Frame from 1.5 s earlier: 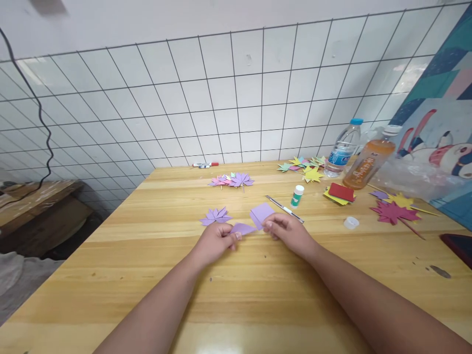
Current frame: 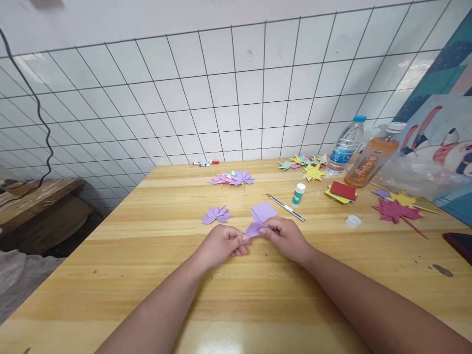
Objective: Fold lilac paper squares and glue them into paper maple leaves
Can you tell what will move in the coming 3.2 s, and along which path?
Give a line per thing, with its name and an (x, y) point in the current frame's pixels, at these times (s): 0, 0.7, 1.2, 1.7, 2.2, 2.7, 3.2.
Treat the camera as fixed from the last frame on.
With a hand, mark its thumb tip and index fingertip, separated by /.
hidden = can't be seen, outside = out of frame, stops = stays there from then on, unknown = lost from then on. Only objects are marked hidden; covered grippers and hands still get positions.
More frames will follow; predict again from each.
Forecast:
left hand: (250, 236)/(247, 247) (249, 228)/(253, 235) (249, 232)/(254, 235) (250, 234)/(255, 234) (248, 229)/(253, 232) (250, 231)/(253, 225) (256, 231)/(257, 229)
right hand: (261, 227)/(268, 238) (261, 228)/(268, 238) (264, 232)/(263, 227) (265, 233)/(261, 228) (265, 231)/(258, 227) (269, 227)/(261, 232) (272, 223)/(263, 224)

